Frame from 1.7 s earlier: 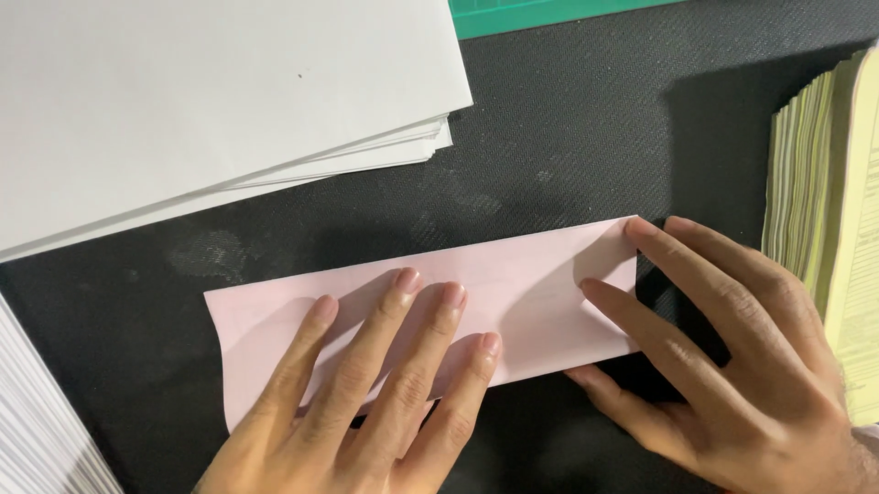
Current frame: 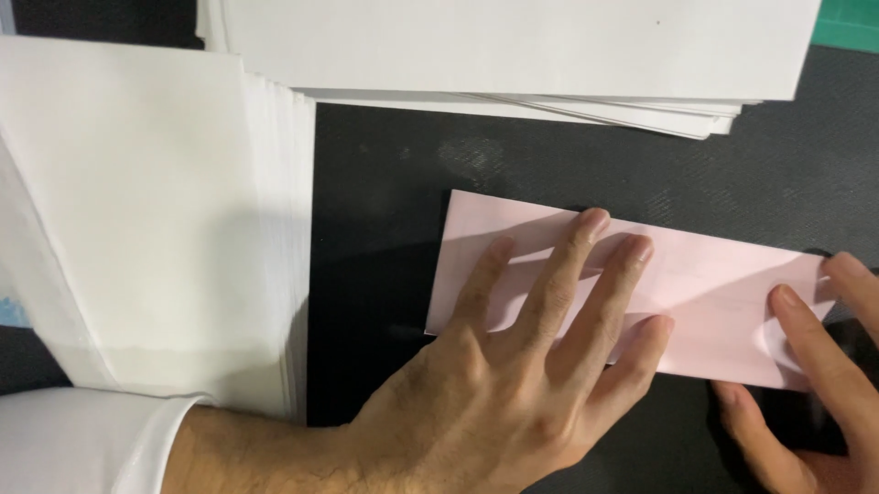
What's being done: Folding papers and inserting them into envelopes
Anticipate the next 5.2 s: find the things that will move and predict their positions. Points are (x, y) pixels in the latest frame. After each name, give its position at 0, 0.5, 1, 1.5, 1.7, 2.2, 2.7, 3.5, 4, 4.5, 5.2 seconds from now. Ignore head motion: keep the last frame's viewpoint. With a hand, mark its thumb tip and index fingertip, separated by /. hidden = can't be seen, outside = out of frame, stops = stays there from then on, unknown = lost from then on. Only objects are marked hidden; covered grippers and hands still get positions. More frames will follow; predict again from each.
folded pink paper: (629, 292) (618, 296) (627, 295) (640, 292) (629, 290) (625, 293) (627, 288) (625, 287) (630, 286) (646, 287) (642, 292)
left hand: (623, 347)/(650, 312) (660, 363)/(700, 317) (658, 360)/(716, 311) (677, 352)/(732, 310) (664, 353)/(722, 308) (649, 358)/(715, 310) (626, 340)/(670, 301) (625, 343)/(650, 303) (624, 337)/(653, 303) (545, 341)/(648, 283) (524, 320)/(594, 316)

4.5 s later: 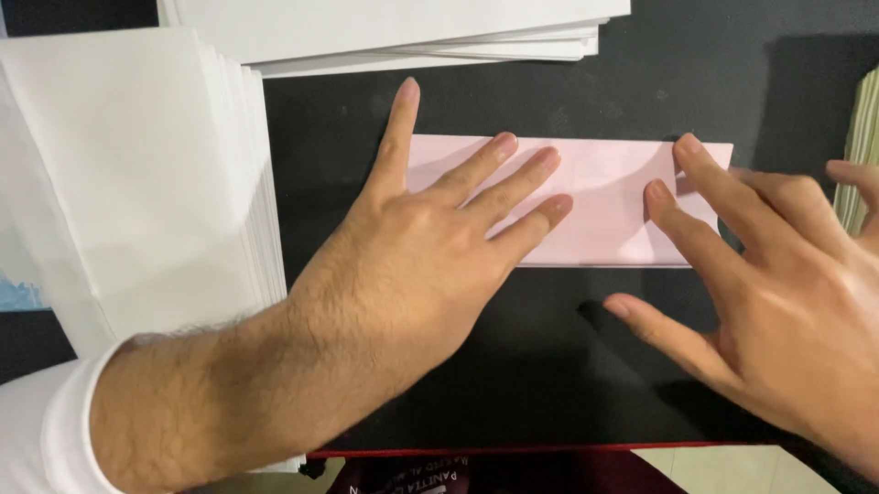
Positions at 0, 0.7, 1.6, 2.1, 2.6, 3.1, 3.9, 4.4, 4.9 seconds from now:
folded pink paper: (563, 202) (561, 207) (561, 207) (569, 205) (569, 214) (572, 212) (551, 218) (530, 217) (532, 217)
left hand: (482, 263)/(560, 195) (467, 253)/(532, 243) (456, 266)/(539, 242) (449, 263)/(550, 236) (411, 263)/(548, 239) (425, 322)/(548, 283) (328, 312)/(352, 300) (394, 275)/(384, 153) (399, 273)/(395, 128)
right hand: (608, 296)/(656, 198) (538, 258)/(726, 260) (543, 275)/(701, 242) (634, 263)/(711, 185) (712, 277)/(675, 183) (704, 276)/(674, 181) (689, 271)/(662, 186) (670, 266)/(633, 176) (449, 296)/(424, 155)

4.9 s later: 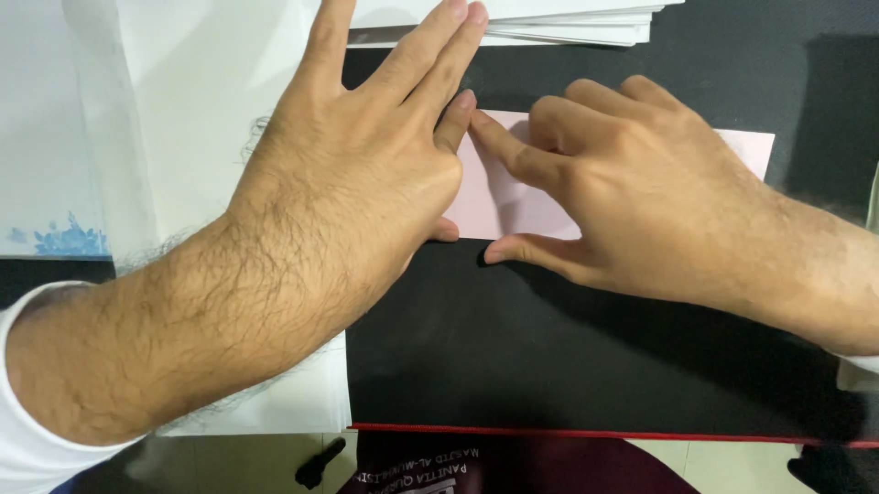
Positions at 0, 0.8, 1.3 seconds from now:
folded pink paper: (584, 182) (621, 174) (609, 175)
left hand: (447, 235)/(457, 93) (464, 218)/(480, 85) (458, 217)/(443, 95)
right hand: (496, 258)/(483, 119) (673, 249)/(711, 127) (732, 252)/(778, 125)

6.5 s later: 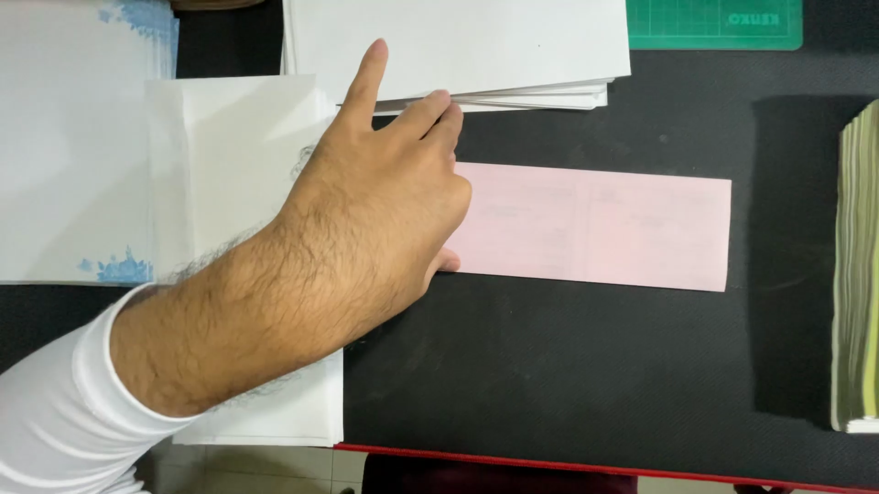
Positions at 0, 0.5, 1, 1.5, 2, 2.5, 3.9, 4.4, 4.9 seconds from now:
folded pink paper: (582, 226) (574, 242) (559, 240) (572, 248) (578, 252) (586, 246) (660, 281) (733, 249) (830, 160)
white envelope with adhesive strip: (460, 38) (460, 38) (460, 38) (460, 38) (442, 31) (484, 39) (563, 162) (568, 178) (554, 212)
left hand: (438, 273)/(418, 206) (473, 231)/(443, 188) (475, 266)/(483, 164) (525, 195)/(497, 160) (428, 114)/(456, 83) (491, 42)/(488, 91) (475, 117)/(552, 58) (450, 114)/(551, 71) (446, 134)/(556, 85)

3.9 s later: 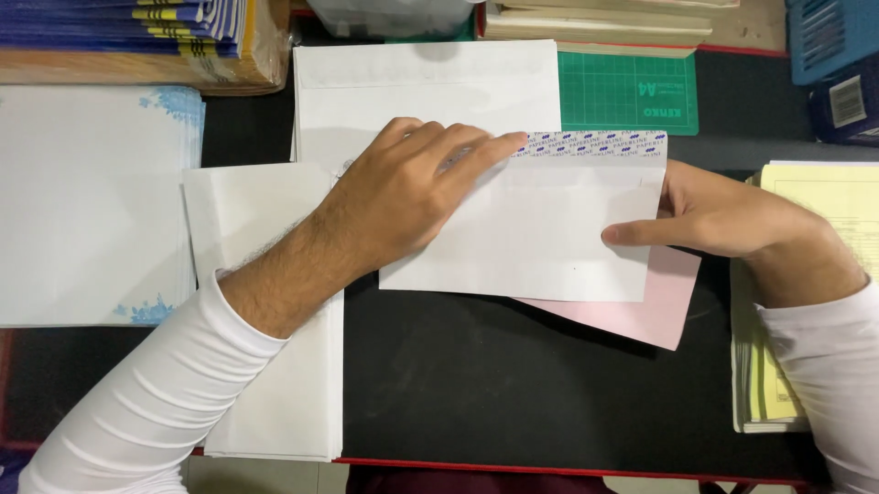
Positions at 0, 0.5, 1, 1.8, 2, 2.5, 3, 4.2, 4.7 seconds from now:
folded pink paper: (604, 305) (660, 279) (745, 201) (614, 190) (608, 189) (593, 207) (531, 196) (518, 203) (539, 236)
white envelope with adhesive strip: (522, 220) (524, 234) (514, 258) (486, 253) (484, 250) (512, 290) (478, 241) (490, 223) (492, 233)
left hand: (456, 174)/(513, 138) (436, 174)/(514, 145) (433, 187)/(519, 154) (487, 321)/(479, 211) (474, 315)/(476, 221) (491, 265)/(499, 283) (480, 241)/(496, 245) (490, 229)/(520, 216) (497, 235)/(525, 224)
right hand: (606, 237)/(561, 186) (667, 278)/(617, 249) (788, 190)/(776, 180) (649, 190)/(626, 165) (642, 187)/(618, 162) (612, 196)/(592, 169) (550, 174)/(539, 166) (520, 207)/(521, 198) (533, 239)/(530, 252)

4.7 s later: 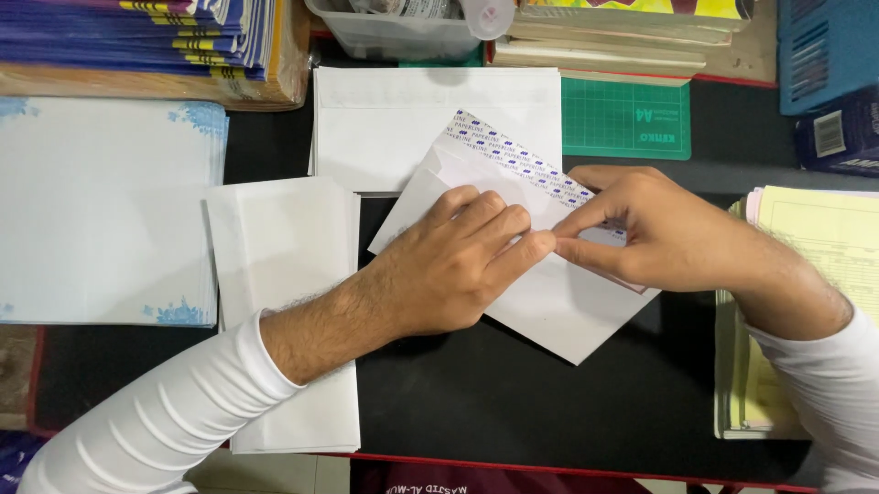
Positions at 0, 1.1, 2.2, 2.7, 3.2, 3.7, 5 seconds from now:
folded pink paper: (552, 247) (474, 360) (235, 322) (195, 372) (246, 309) (255, 306) (238, 355)
white envelope with adhesive strip: (515, 247) (487, 377) (281, 361) (249, 406) (307, 365) (311, 365) (291, 360)
left hand: (517, 247)/(541, 237) (451, 426)/(424, 351) (319, 456)/(217, 419) (230, 433)/(174, 424) (250, 354)/(216, 306) (262, 350)/(211, 283) (209, 341)/(199, 323)
right hand: (547, 250)/(543, 261) (550, 340)/(500, 349) (285, 237)/(216, 209) (369, 212)/(373, 182) (364, 256)/(337, 212) (357, 256)/(333, 223) (351, 246)/(343, 214)

